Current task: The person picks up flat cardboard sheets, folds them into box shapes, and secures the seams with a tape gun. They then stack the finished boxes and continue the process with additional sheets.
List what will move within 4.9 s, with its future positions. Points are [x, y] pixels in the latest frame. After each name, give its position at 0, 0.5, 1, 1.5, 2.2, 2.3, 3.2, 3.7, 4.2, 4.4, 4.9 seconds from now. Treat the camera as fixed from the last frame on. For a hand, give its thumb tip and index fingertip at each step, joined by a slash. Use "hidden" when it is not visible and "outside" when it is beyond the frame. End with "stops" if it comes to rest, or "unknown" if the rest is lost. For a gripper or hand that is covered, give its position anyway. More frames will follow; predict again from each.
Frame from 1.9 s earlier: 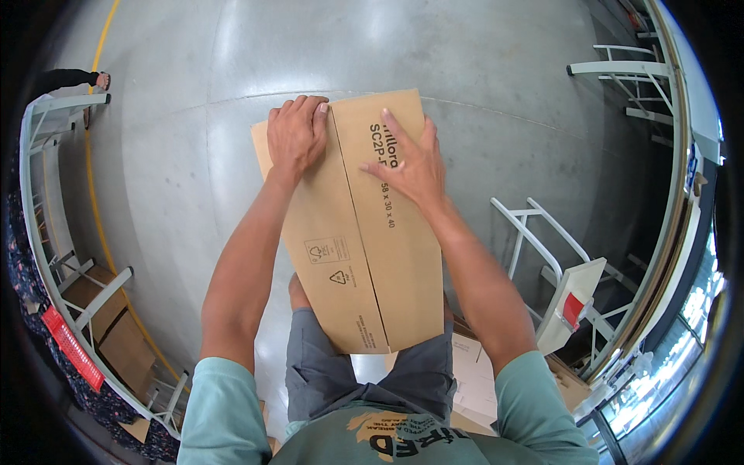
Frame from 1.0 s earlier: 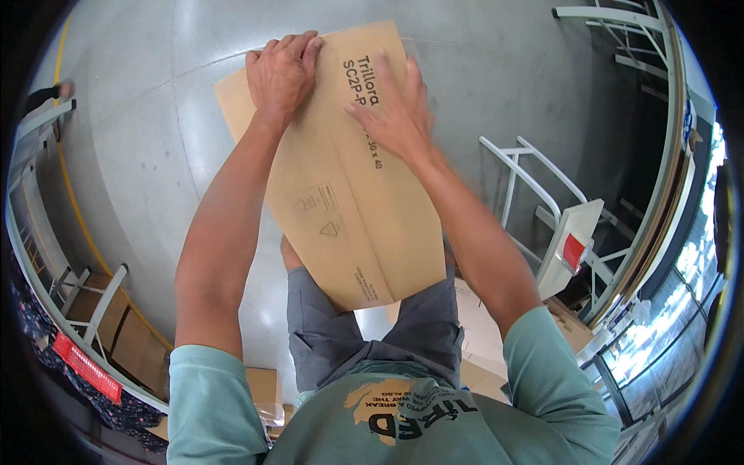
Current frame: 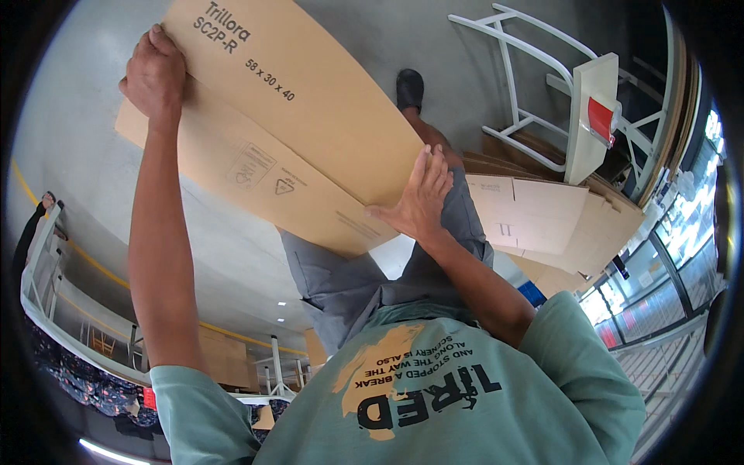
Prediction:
brown Trillora cardboard box: [267, 128] [272, 129] [274, 129] [277, 117] [262, 116] [262, 115] [265, 113] [269, 132] [281, 138] [282, 137] [265, 122]
left hand: [157, 30]/[159, 37] [151, 29]/[156, 33] [170, 30]/[149, 22] [258, 82]/[207, 63] [160, 49]/[159, 44] [158, 51]/[157, 49] [157, 49]/[158, 42] [158, 35]/[153, 29] [153, 32]/[143, 25] [153, 34]/[144, 28] [158, 37]/[157, 29]
right hand: [365, 204]/[428, 147] [377, 223]/[421, 152] [373, 217]/[415, 153] [374, 213]/[412, 162] [376, 197]/[406, 167] [376, 196]/[407, 167] [374, 195]/[404, 167] [372, 195]/[403, 167] [401, 131]/[414, 127] [397, 132]/[414, 125] [347, 183]/[395, 128]

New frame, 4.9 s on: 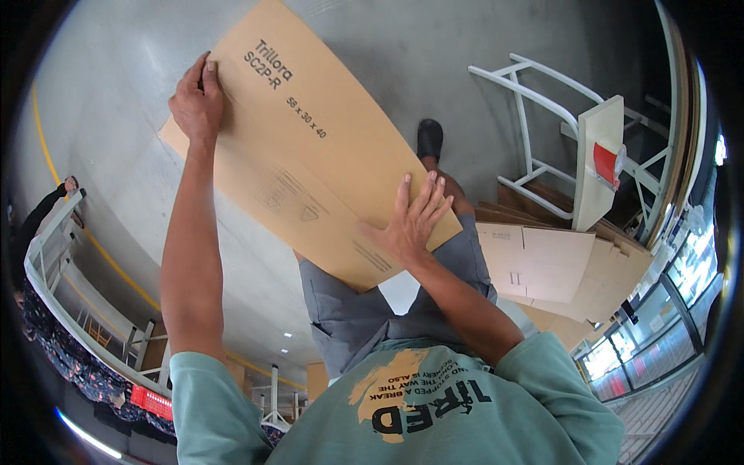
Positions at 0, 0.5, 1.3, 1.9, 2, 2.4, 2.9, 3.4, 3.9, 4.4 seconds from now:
brown Trillora cardboard box: [296, 157] [310, 160] [311, 160] [315, 161] [319, 158] [315, 156] [309, 155] [295, 157] [303, 155] [297, 151]
red tape gun with clear tape roll: [607, 164] [607, 164] [607, 164] [607, 164] [607, 164] [606, 160] [579, 152] [372, 178] [362, 187] [298, 166]
left hand: [208, 62]/[208, 55] [216, 54]/[215, 47] [213, 59]/[211, 51] [202, 67]/[199, 58] [200, 69]/[196, 60] [191, 72]/[187, 64] [201, 72]/[199, 61] [214, 61]/[213, 55] [226, 59]/[227, 58] [230, 58]/[231, 56]
right hand: [365, 221]/[411, 174] [365, 218]/[418, 169] [464, 218]/[487, 206] [509, 215]/[494, 214] [538, 206]/[535, 207] [604, 175]/[617, 164] [580, 172]/[587, 166] [368, 182]/[381, 188] [371, 175]/[363, 167] [334, 180]/[335, 117]

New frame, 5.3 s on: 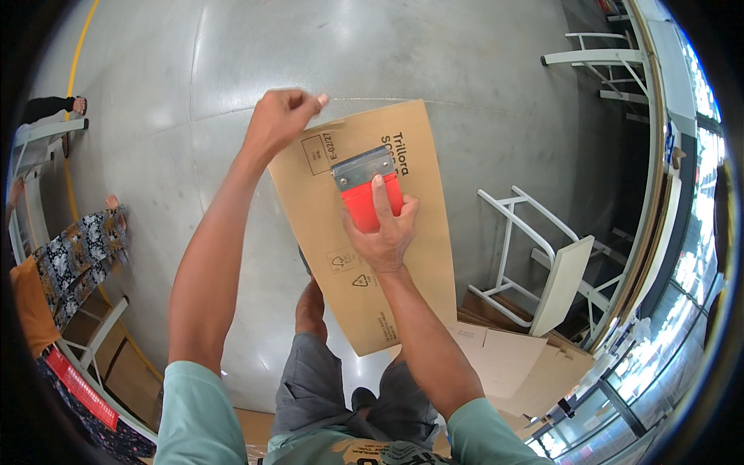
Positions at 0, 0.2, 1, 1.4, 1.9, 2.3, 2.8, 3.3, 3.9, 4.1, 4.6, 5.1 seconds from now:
red tape gun with clear tape roll: [370, 195] [369, 195] [373, 204] [363, 186] [358, 171] [355, 167] [357, 165] [355, 164] [357, 165] [357, 166] [355, 166] [355, 178]
left hand: [327, 107]/[319, 118] [346, 149]/[339, 162] [337, 87]/[332, 95] [336, 88]/[329, 96] [334, 83]/[328, 90] [332, 78]/[326, 85] [332, 78]/[325, 84] [338, 106]/[332, 111] [335, 110]/[321, 113] [356, 97]/[339, 122] [366, 94]/[347, 117] [358, 99]/[343, 121]
right hand: [346, 212]/[375, 175] [342, 214]/[373, 178] [349, 227]/[375, 184] [345, 213]/[370, 172] [338, 194]/[364, 157] [335, 189]/[360, 152] [336, 188]/[360, 152] [336, 188]/[360, 152] [337, 187]/[361, 151] [337, 191]/[360, 152] [334, 193]/[358, 155] [339, 213]/[360, 167]

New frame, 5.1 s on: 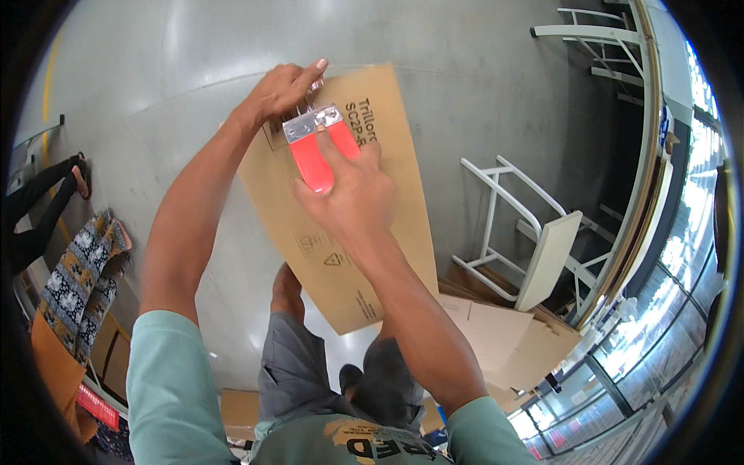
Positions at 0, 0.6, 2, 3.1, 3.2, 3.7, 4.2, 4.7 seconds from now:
brown Trillora cardboard box: [339, 203] [346, 216] [345, 213] [367, 269] [367, 269] [364, 268] [350, 259] [332, 218]
red tape gun with clear tape roll: [321, 149] [386, 308] [375, 279] [406, 360] [408, 364] [400, 346] [383, 313] [387, 309]
left hand: [326, 64]/[312, 88] [336, 71]/[312, 98] [340, 74]/[315, 88] [379, 175]/[344, 135] [378, 174]/[343, 134] [374, 166]/[338, 128] [362, 155]/[333, 120] [344, 135]/[312, 88]
right hand: [304, 187]/[327, 136] [372, 335]/[389, 297] [363, 302]/[378, 268] [393, 375]/[407, 350] [394, 377]/[408, 353] [392, 364]/[404, 342] [375, 327]/[383, 307] [383, 328]/[385, 308]

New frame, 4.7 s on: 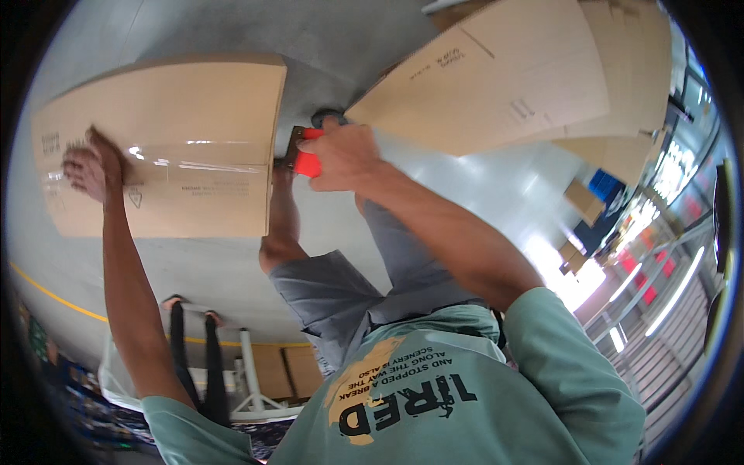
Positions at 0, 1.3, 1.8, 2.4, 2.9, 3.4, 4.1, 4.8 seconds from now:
brown Trillora cardboard box: [169, 151] [167, 139] [163, 127] [122, 152] [114, 167] stops
red tape gun with clear tape roll: [307, 152] [320, 149] [268, 69] [94, 298] [84, 378] [72, 310] [65, 209] [60, 193]
left hand: [92, 132]/[64, 154] [84, 137]/[61, 150] [72, 183]/[75, 182] [101, 266]/[108, 252] [69, 332]/[75, 303] [81, 242]/[88, 244] [64, 127]/[63, 131] [75, 120]/[76, 130]
right hand: [324, 178]/[308, 152] [345, 131]/[331, 135] [303, 66]/[291, 44] [87, 310]/[73, 252] [119, 392]/[68, 374] [101, 342]/[61, 302] [81, 246]/[56, 191] [74, 235]/[52, 177]

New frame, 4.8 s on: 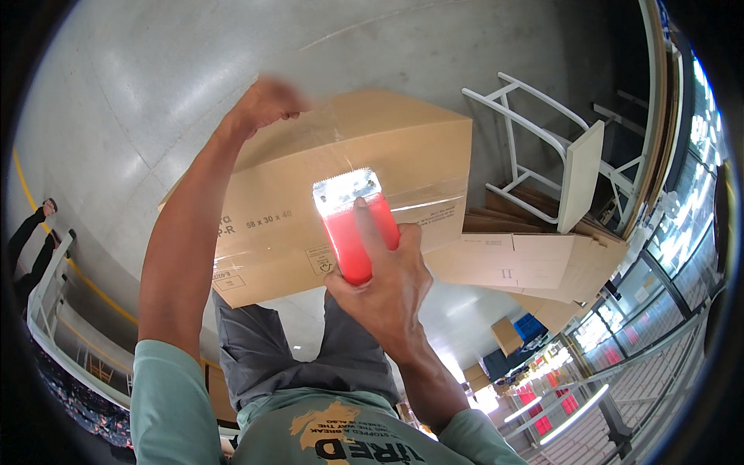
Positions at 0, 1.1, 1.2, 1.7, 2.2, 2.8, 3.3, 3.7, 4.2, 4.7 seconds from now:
brown Trillora cardboard box: [325, 192] [324, 196] [324, 203] [315, 217] [338, 224] [329, 216] [319, 185] [324, 181] [311, 167] [255, 309]
red tape gun with clear tape roll: [356, 223] [350, 232] [348, 230] [345, 222] [373, 342] [352, 271] [345, 268] [350, 277] [369, 237] [430, 283]
left hand: [312, 105]/[298, 112] [314, 121]/[301, 108] [329, 130]/[315, 125] [345, 120]/[332, 115] [336, 111]/[314, 112] [330, 98]/[305, 103] [308, 83]/[296, 73] [318, 82]/[295, 65] [266, 78]/[262, 78] [108, 395]/[108, 328]
right hand: [341, 271]/[363, 202] [335, 267]/[355, 215] [337, 264]/[355, 213] [332, 254]/[347, 207] [360, 361]/[374, 335] [345, 294]/[352, 268] [326, 267]/[331, 252] [357, 285]/[357, 273] [379, 248]/[373, 230] [420, 299]/[421, 267]

